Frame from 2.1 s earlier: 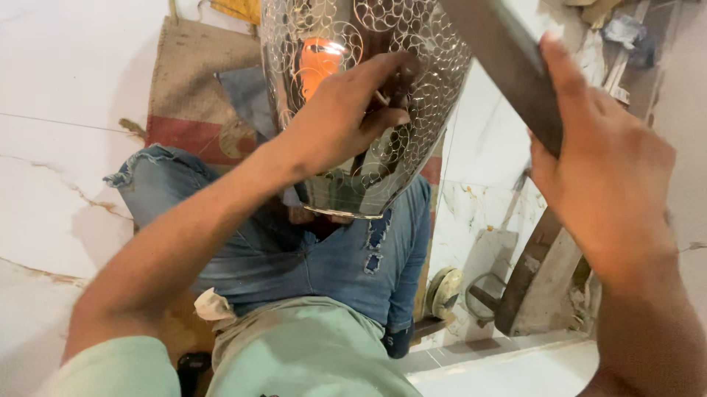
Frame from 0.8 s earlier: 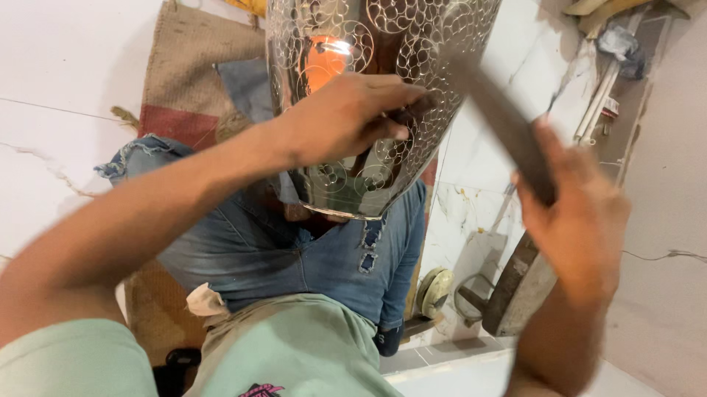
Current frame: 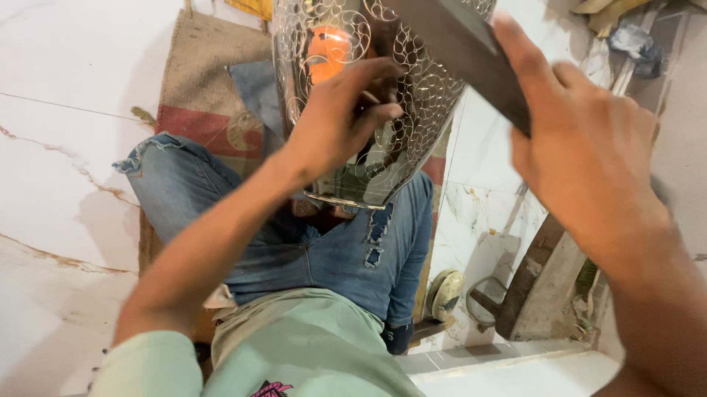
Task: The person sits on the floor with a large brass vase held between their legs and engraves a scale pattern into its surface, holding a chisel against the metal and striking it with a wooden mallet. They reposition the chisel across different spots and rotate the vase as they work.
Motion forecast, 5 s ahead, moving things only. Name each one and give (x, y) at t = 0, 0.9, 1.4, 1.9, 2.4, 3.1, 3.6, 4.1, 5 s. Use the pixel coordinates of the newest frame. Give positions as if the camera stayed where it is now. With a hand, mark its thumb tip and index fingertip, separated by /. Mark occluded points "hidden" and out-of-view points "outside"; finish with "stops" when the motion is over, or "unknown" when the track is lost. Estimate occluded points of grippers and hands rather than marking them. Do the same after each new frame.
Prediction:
dark wooden mallet stick: (481, 61) (505, 166) (566, 68) (376, 87) (478, 60) (592, 158) (481, 127) (457, 98) (470, 77)
small metal chisel: (381, 88) (430, 129) (381, 94) (327, 122) (378, 90) (421, 131) (391, 103) (364, 105) (349, 103)
left hand: (395, 108)/(390, 63) (410, 149)/(437, 125) (387, 119)/(389, 78) (356, 124)/(337, 108) (391, 116)/(387, 69) (404, 152)/(432, 123) (395, 134)/(406, 87) (376, 128)/(367, 88) (365, 117)/(352, 81)
right hand: (531, 132)/(492, 56) (482, 192)/(541, 166) (494, 117)/outside (481, 110)/(384, 62) (549, 117)/(505, 52) (490, 186)/(559, 150) (484, 183)/(510, 125) (497, 144)/(464, 62) (517, 108)/(485, 57)

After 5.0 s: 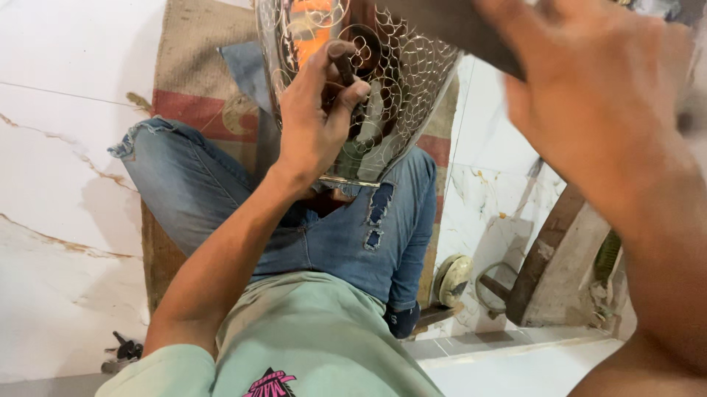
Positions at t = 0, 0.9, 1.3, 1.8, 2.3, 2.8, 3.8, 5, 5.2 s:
dark wooden mallet stick: (470, 28) (582, 178) (481, 106) (454, 59) (433, 104) (451, 45) (563, 189) (442, 110) (412, 90)
small metal chisel: (345, 68) (422, 114) (382, 63) (352, 79) (318, 124) (333, 79) (426, 125) (328, 104) (321, 103)
left hand: (362, 84)/(347, 43) (406, 133)/(442, 104) (390, 99)/(400, 41) (366, 95)/(356, 56) (341, 110)/(320, 90) (351, 90)/(333, 58) (409, 138)/(444, 115) (357, 105)/(340, 85) (354, 103)/(335, 82)
right hand: (522, 62)/(485, 1) (483, 169)/(540, 148) (469, 171)/(504, 119) (521, 107)/(495, 41) (477, 99)/(381, 67) (539, 81)/(492, 33) (456, 186)/(505, 166) unknown

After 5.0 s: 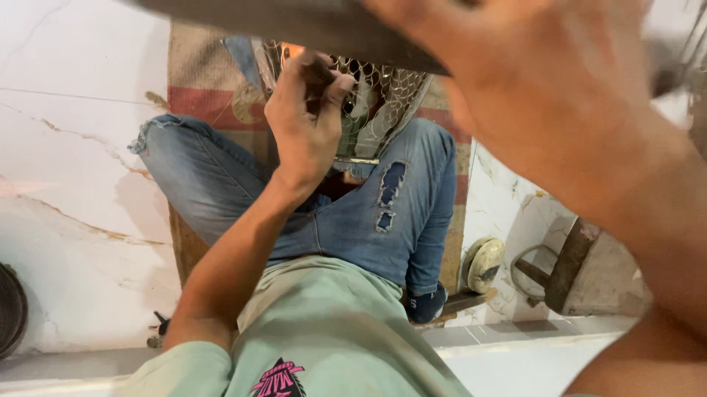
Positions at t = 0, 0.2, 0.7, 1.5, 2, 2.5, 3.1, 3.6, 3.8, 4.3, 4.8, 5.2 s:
dark wooden mallet stick: (428, 68) (389, 47) (397, 22) (512, 156) (473, 149) (597, 89) (454, 80) (474, 56) (471, 51) (507, 82) (515, 191) (428, 168)
small metal chisel: (316, 77) (310, 76) (325, 61) (425, 95) (405, 53) (402, 62) (335, 72) (342, 45) (339, 51) (382, 63) (412, 114) hidden
left hand: (347, 76)/(327, 55) (345, 74)/(323, 53) (352, 66)/(333, 49) (402, 115)/(435, 91) (400, 78)/(415, 32) (390, 85)/(418, 43) (359, 78)/(344, 53) (363, 65)/(345, 23) (362, 67)/(345, 28) (387, 89)/(399, 54) (388, 125)/(417, 113) (361, 67)/outside

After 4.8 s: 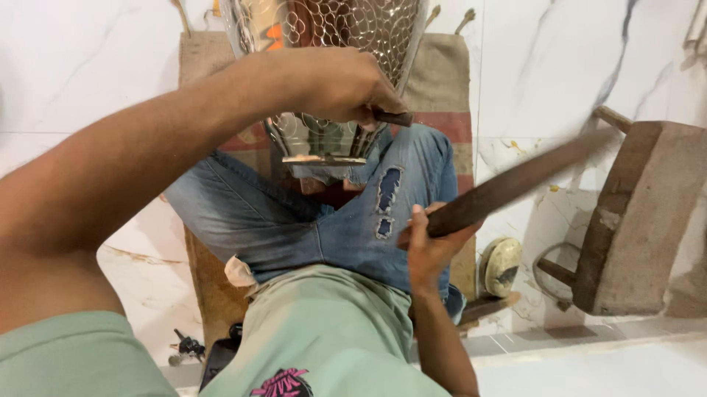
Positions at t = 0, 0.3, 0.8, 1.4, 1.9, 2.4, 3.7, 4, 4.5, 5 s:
dark wooden mallet stick: (508, 185) (422, 172) (438, 181) (430, 182) (472, 138) (473, 133) (454, 93) (479, 87) (448, 214) (494, 134)
small metal chisel: (391, 117) hidden hidden hidden (358, 61) (381, 88) (359, 68) (366, 75) (393, 133) (384, 101)
large engraved brass vase: (325, 39) (325, 39) (325, 39) (325, 39) (321, 3) (325, 6) (328, 27) (327, 26) (326, 21) (323, 32)
left hand: (369, 130)/(397, 116) (273, 51)/outside unknown
right hand: (422, 206)/(470, 189) (401, 214)/(440, 178) (405, 215)/(425, 192) (400, 214)/(417, 192) (429, 187)/(478, 153) (454, 200)/(491, 153) (467, 169)/(498, 101) (469, 175)/(502, 116) (396, 250)/(419, 228) (443, 217)/(468, 172)

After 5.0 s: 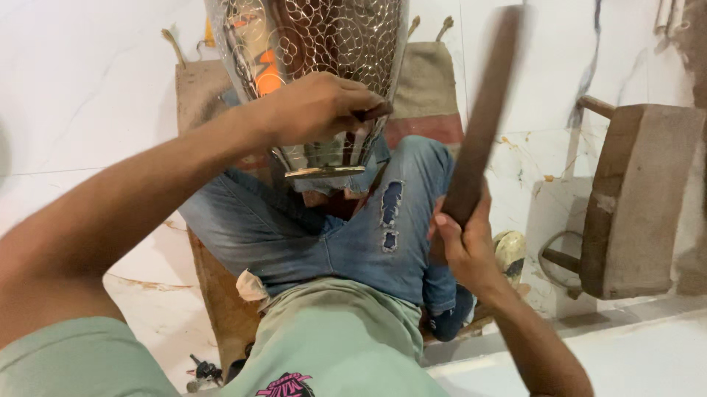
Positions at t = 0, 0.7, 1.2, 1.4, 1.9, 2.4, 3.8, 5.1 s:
dark wooden mallet stick: (482, 132) (384, 133) (448, 135) (430, 147) (399, 200) (426, 179) (392, 94) (429, 118)
small metal chisel: (373, 111) (318, 122) (375, 105) (376, 112) (382, 157) (376, 127) (286, 134) (369, 113)
large engraved brass vase: (309, 53) (317, 67) (317, 67) (312, 67) (315, 67) (310, 73) (273, 64) (257, 94)
left hand: (360, 133)/(379, 108) (334, 121)/(328, 102) (364, 128)/(388, 93) (366, 129)/(392, 96) (365, 167)/(378, 159) (364, 148)/(390, 124) (309, 122)/(285, 117) (364, 130)/(379, 89)
right hand: (442, 217)/(461, 171) (435, 207)/(460, 126) (435, 200)/(453, 170) (435, 213)/(453, 182) (365, 252)/(376, 234) (412, 225)/(426, 204) (453, 129)/(363, 78) (438, 179)/(461, 117)

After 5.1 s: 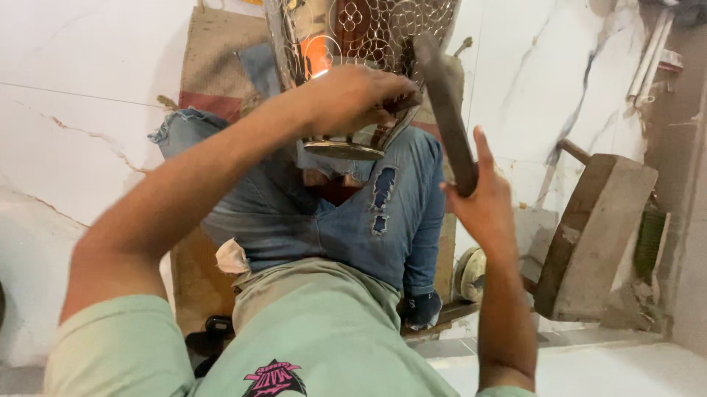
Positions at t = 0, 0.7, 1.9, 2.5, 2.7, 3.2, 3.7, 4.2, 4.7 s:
dark wooden mallet stick: (450, 124) (447, 128) (424, 63) (366, 56) (440, 78) (488, 105) (519, 182) (454, 67) (377, 75)
small metal chisel: (403, 103) (403, 102) (325, 98) (328, 85) (346, 86) (384, 62) (407, 113) (363, 82) (321, 109)
left hand: (394, 118)/(420, 82) (388, 121)/(419, 92) (346, 91)/(324, 76) (348, 89)/(338, 77) (364, 90)/(358, 65) (390, 96)/(402, 59) (388, 129)/(420, 108) (372, 100)/(374, 66) (341, 102)/(326, 94)
right hand: (443, 184)/(481, 129) (449, 179)/(503, 148) (498, 98)/(419, 37) (427, 95)/(358, 23) (483, 101)/(422, 36) (458, 175)/(505, 127) (438, 197)/(496, 180) (474, 124)/(493, 57) (417, 88)/(318, 39)

